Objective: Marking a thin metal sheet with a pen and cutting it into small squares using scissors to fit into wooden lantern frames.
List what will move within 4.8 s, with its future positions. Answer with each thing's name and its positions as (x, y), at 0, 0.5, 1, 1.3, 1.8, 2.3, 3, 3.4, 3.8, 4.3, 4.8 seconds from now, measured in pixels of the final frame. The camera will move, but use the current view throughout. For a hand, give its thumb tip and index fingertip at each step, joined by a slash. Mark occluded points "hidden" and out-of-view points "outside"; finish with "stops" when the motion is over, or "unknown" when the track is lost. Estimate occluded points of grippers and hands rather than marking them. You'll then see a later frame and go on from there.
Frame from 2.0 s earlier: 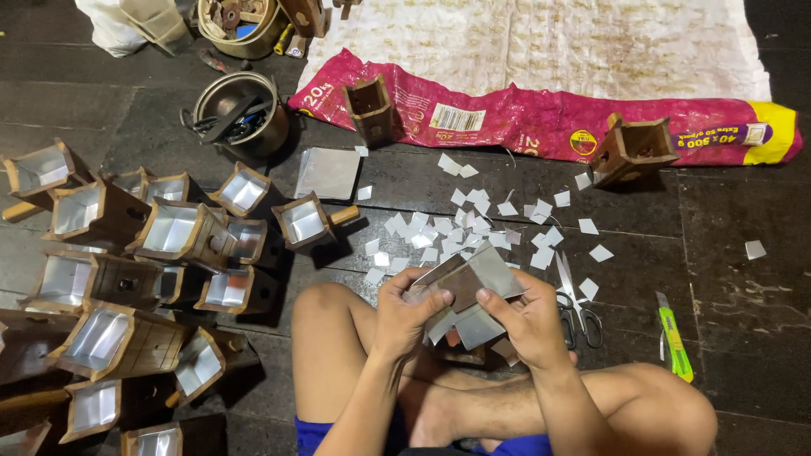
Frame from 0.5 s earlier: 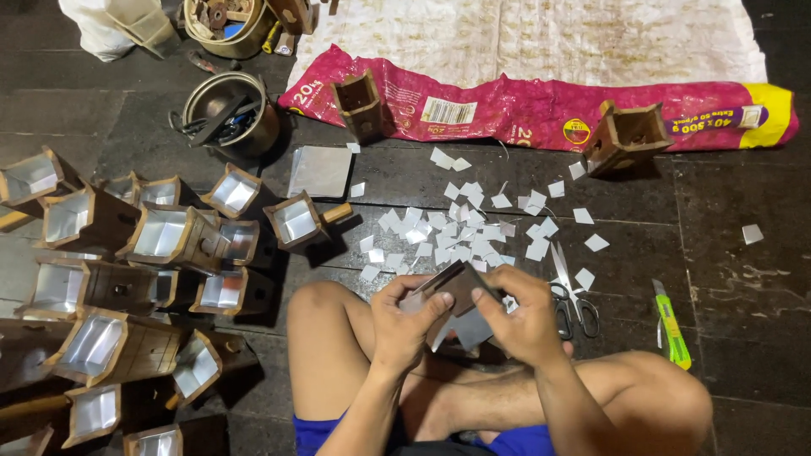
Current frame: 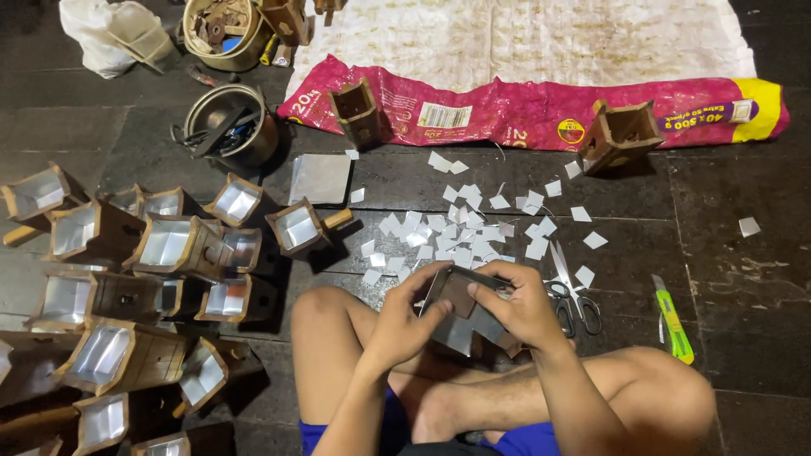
cut and folded thin metal sheet: (459, 301) (454, 286) (454, 284) (457, 284) (457, 283) (456, 284) (451, 283) (460, 290) (455, 285) stops
left hand: (449, 309)/(449, 264) (439, 294)/(419, 273) (443, 286)/(433, 271) (449, 291)/(438, 266) (443, 283)/(438, 267) (444, 281)/(436, 265) (447, 279)/(437, 262) (451, 284)/(443, 259) (447, 288)/(434, 266) (448, 281)/(435, 262) (451, 282)/(437, 264)
right hand: (473, 290)/(469, 288) (455, 294)/(473, 268) (451, 290)/(466, 282) (460, 286)/(472, 282) (459, 290)/(471, 289) (460, 287)/(471, 287) (466, 279)/(465, 290) (469, 284)/(468, 280) (459, 289)/(478, 246) (461, 291)/(475, 268) (462, 288)/(476, 275)

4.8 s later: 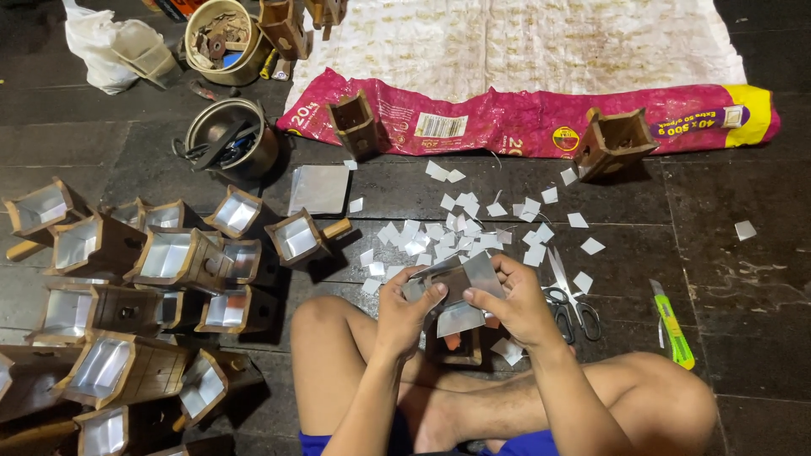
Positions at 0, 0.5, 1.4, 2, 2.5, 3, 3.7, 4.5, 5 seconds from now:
cut and folded thin metal sheet: (455, 288) (454, 287) (462, 285) (461, 277) (468, 270) (505, 252) (514, 254) (472, 259) (458, 259)
left hand: (449, 289)/(436, 271) (448, 287)/(435, 271) (456, 283)/(444, 266) (459, 277)/(440, 266) (457, 272)/(450, 275) (479, 277)/(464, 250) (480, 270)/(489, 250) (465, 286)/(457, 247) (447, 267)/(443, 252)
right hand: (461, 294)/(475, 281) (474, 289)/(478, 280) (477, 284)/(481, 290) (483, 279)/(489, 268) (482, 273)/(490, 277) (520, 256)/(532, 235) (536, 251)/(538, 236) (492, 261)/(496, 249) (469, 265)/(476, 253)

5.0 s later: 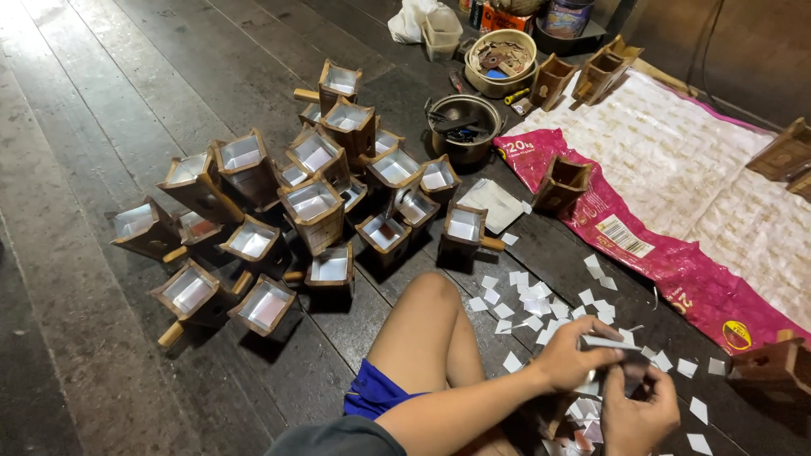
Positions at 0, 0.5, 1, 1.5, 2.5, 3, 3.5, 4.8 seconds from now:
cut and folded thin metal sheet: (621, 358) (602, 348) (604, 350) (603, 350) (631, 402) (631, 404) (629, 401) (633, 375)
left hand: (616, 358)/(616, 343) (600, 337)/(610, 316) (592, 313)/(610, 315) (593, 314)/(612, 313) (598, 382)/(653, 366) (640, 379)/(648, 375) (631, 375)/(641, 373) (593, 363)/(629, 347)
right hand: (620, 371)/(636, 367) (601, 367)/(622, 355) (619, 381)/(632, 369) (630, 391)/(630, 375) (629, 411)/(644, 397) (634, 412)/(647, 394) (625, 407)/(635, 399) (639, 422)/(642, 395)

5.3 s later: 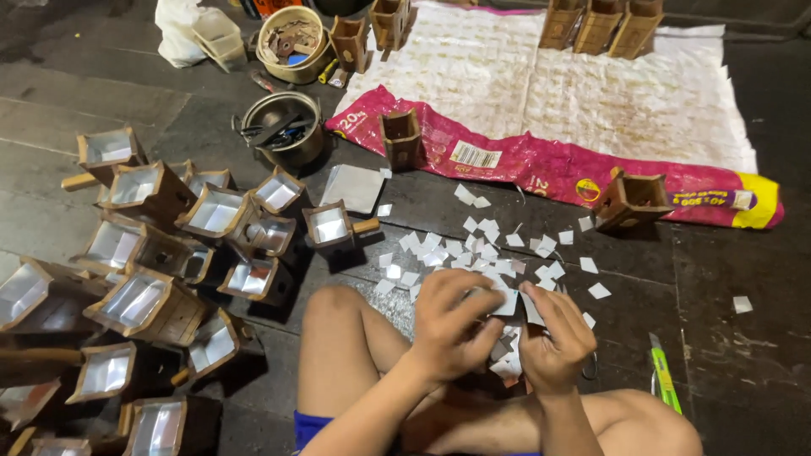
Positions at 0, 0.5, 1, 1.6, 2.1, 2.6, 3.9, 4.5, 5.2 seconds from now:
cut and folded thin metal sheet: (514, 305) (513, 314) (503, 305) (508, 308) (500, 302) (500, 300) (494, 312) (484, 319) (488, 319)
left hand: (497, 319)/(500, 298) (500, 314)/(507, 299) (493, 307)/(498, 297) (492, 304)/(491, 296) (489, 308)/(484, 293) (483, 303)/(481, 292) (479, 305)/(479, 299) (481, 314)/(476, 304) (478, 305)/(478, 300)
right hand: (520, 312)/(526, 285) (529, 328)/(524, 297) (522, 323)/(511, 293) (518, 318)/(511, 291) (516, 315)/(506, 288) (510, 307)/(502, 284) (501, 317)/(506, 303) (491, 330)/(487, 316) (490, 334)/(490, 323)

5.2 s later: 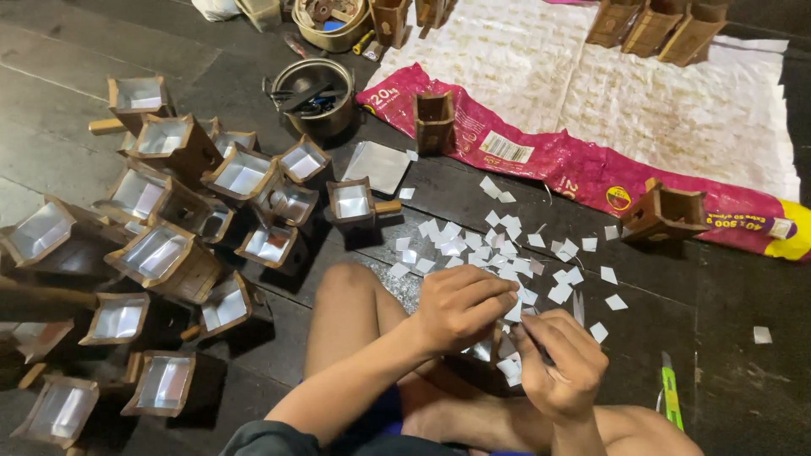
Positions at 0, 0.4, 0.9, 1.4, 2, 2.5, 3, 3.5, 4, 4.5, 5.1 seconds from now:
cut and folded thin metal sheet: (518, 317) (512, 307) (534, 316) (547, 320) (537, 318) (532, 316) (527, 315) (529, 316) (521, 312) (532, 320) (527, 327)
left hand: (511, 301)/(511, 296) (506, 295)/(507, 287) (516, 318)/(501, 275) (525, 320)/(537, 303) (524, 316)/(529, 305) (519, 322)/(522, 306) (512, 316)/(514, 305) (513, 318)/(517, 309) (498, 307)/(506, 284) (515, 316)/(521, 306) (517, 321)/(523, 309)
right hand: (516, 332)/(519, 321) (525, 331)/(518, 320) (544, 321)/(554, 291) (561, 339)/(559, 308) (548, 330)/(547, 304) (541, 330)/(545, 303) (539, 326)/(540, 303) (544, 326)/(543, 305) (540, 319)/(537, 301) (532, 328)/(542, 313) (529, 339)/(532, 327)

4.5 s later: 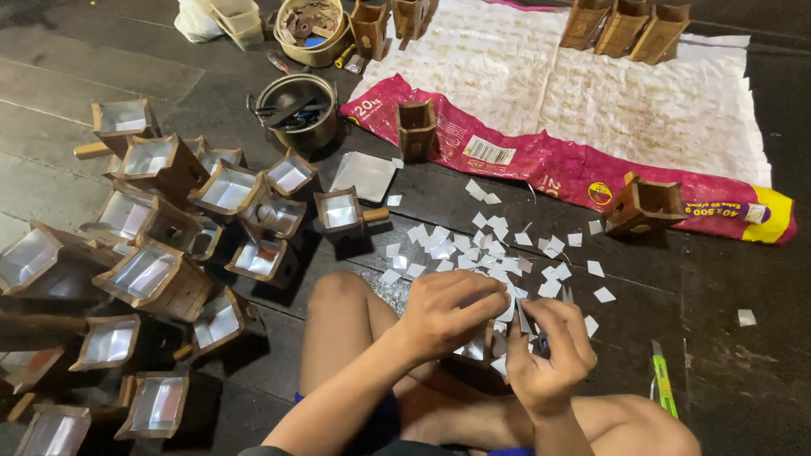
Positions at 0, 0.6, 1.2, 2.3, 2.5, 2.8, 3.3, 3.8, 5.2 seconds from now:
cut and folded thin metal sheet: (513, 312) (508, 319) (506, 313) (553, 239) (556, 234) (516, 224) (485, 243) (485, 280) (514, 285)
right hand: (515, 320)/(523, 304) (513, 331)/(514, 319) (507, 331)/(513, 317) unknown

